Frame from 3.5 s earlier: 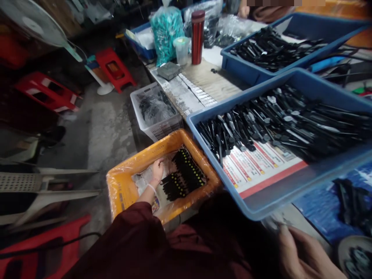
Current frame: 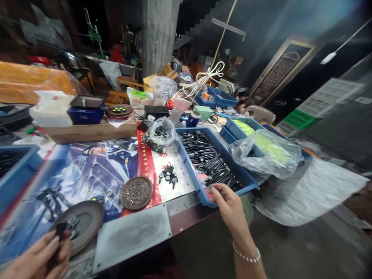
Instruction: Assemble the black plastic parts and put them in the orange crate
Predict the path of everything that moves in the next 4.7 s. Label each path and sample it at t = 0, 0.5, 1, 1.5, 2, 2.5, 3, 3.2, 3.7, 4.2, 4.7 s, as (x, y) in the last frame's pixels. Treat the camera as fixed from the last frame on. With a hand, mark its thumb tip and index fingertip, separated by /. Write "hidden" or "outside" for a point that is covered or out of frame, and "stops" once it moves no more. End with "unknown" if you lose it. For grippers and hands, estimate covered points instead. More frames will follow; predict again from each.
black plastic arm: hidden hidden (77, 236) (82, 261) outside outside outside outside outside outside outside
black plastic arm: hidden hidden (206, 161) (108, 252) outside outside outside outside outside outside outside
small dark washer: hidden hidden hidden hidden hidden hidden hidden (59, 253) outside outside hidden
right hand: (213, 187)/(209, 187) (196, 165)/(198, 164) (207, 163)/(204, 159) (99, 267)/(109, 246) (63, 278)/(74, 266) (77, 229)/(67, 233) (73, 235)/(74, 236) (49, 257)/(56, 247) outside outside outside

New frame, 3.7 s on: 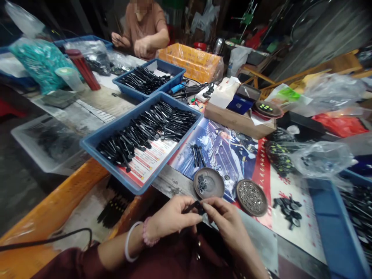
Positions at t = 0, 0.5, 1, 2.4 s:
black plastic arm: (196, 214) (196, 215) (195, 215) (190, 209)
left hand: (203, 217)/(197, 217) (201, 218)/(200, 220) (198, 200)/(198, 208) (197, 189)/(193, 189)
right hand: (204, 202)/(201, 209) (202, 203)/(200, 211) (202, 202)/(198, 204) (188, 219)/(187, 216)

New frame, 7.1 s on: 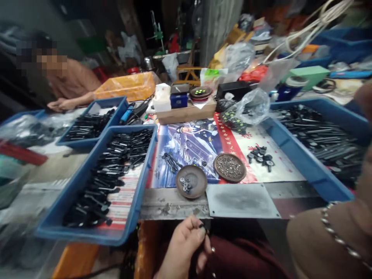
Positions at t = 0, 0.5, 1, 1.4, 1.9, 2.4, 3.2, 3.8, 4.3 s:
black plastic arm: (202, 229) (201, 221) (203, 218) (206, 218) (206, 210) (206, 216) (206, 220) stops
black plastic arm: (205, 232) (204, 223) (206, 221) (208, 220) (208, 213) (208, 219) (208, 223) stops
black round plastic head with stem: hidden hidden hidden hidden (244, 188) (217, 209) (213, 212) (208, 217) (208, 217)
left hand: (201, 221)/(198, 227) (205, 219)/(202, 227) (205, 216)/(203, 223) (207, 214)/(204, 219) (208, 210)/(204, 213) (210, 216)/(207, 218) (210, 219)/(208, 223) (209, 221)/(206, 212) (209, 224)/(206, 207)

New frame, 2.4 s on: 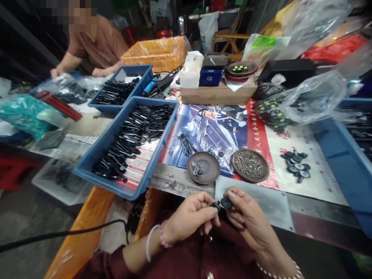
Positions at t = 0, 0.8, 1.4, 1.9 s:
black round plastic head with stem: (227, 203) (222, 205) (215, 207) (216, 207)
left hand: (219, 207)/(214, 208) (218, 211)/(214, 213) (216, 212)/(214, 202) (215, 214)/(214, 197)
right hand: (228, 192)/(228, 197) (228, 200)/(224, 198) (220, 199)/(216, 203) (216, 195)/(215, 202)

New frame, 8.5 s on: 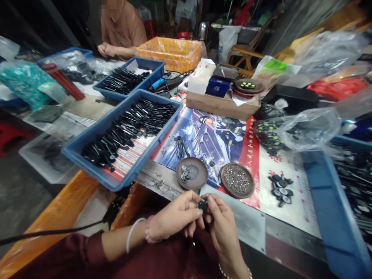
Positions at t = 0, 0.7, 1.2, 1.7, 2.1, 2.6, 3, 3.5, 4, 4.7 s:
black plastic arm: (198, 206) (197, 199) (190, 200) (192, 198) (191, 197) (190, 196) (188, 201) (188, 206) (189, 209) (191, 213)
black plastic arm: (200, 209) (199, 201) (192, 202) (194, 200) (193, 199) (192, 198) (190, 203) (190, 208) (190, 211) (193, 215)
black round plastic head with stem: (204, 206) (203, 196) (196, 196) (197, 195) (196, 193) (195, 193) (194, 197) (196, 202) (198, 204) (200, 209)
small metal screw: hidden hidden hidden hidden (240, 179) (221, 187) (194, 207) (199, 208) (198, 206) hidden
left hand: (205, 210)/(202, 205) (202, 202)/(200, 197) (196, 203)/(193, 199) (196, 201)/(194, 198) (196, 198)/(194, 196) (195, 198)/(192, 196) (193, 204)/(193, 200) (191, 211)/(196, 204) (191, 213)/(196, 207) (192, 220)/(195, 214)
right hand: (208, 197)/(203, 198) (237, 184)/(239, 178) (236, 179)/(240, 183) (238, 175)/(243, 181) (239, 174)/(245, 181) (220, 186)/(226, 189) (196, 208)/(197, 203) (198, 210)/(202, 209) (199, 211)/(205, 210) (194, 211)/(199, 208)

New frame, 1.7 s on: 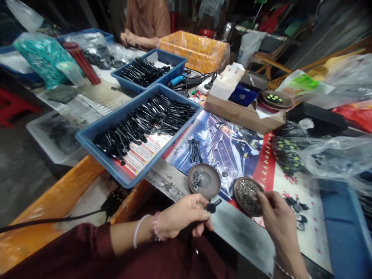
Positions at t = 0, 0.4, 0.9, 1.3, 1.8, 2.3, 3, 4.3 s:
black plastic arm: (207, 208) (206, 207) (205, 205) (203, 211) (203, 216) (202, 219) (206, 224) (205, 212)
black plastic arm: (209, 211) (208, 209) (207, 208) (205, 213) (204, 218) (204, 221) (207, 227) (207, 215)
black round plastic head with stem: (213, 206) (212, 204) (210, 203) (210, 208) (212, 214) (213, 216) (216, 221) (210, 211)
small metal screw: hidden (257, 196) (237, 201) (209, 219) (214, 220) (213, 218) hidden hidden
left hand: (213, 213)/(208, 208) (213, 210)/(208, 205) (211, 209)/(207, 205) (209, 216)/(208, 211) (205, 222)/(211, 215) (206, 225)/(211, 218) (207, 232)/(210, 226) (203, 216)/(209, 212)
right hand: (256, 191)/(258, 198) (258, 191)/(262, 199) (237, 200)/(242, 204) (212, 220)/(213, 215) (214, 223)/(217, 222) (214, 224)/(220, 223) (210, 223)/(213, 220) (214, 202)/(213, 212)

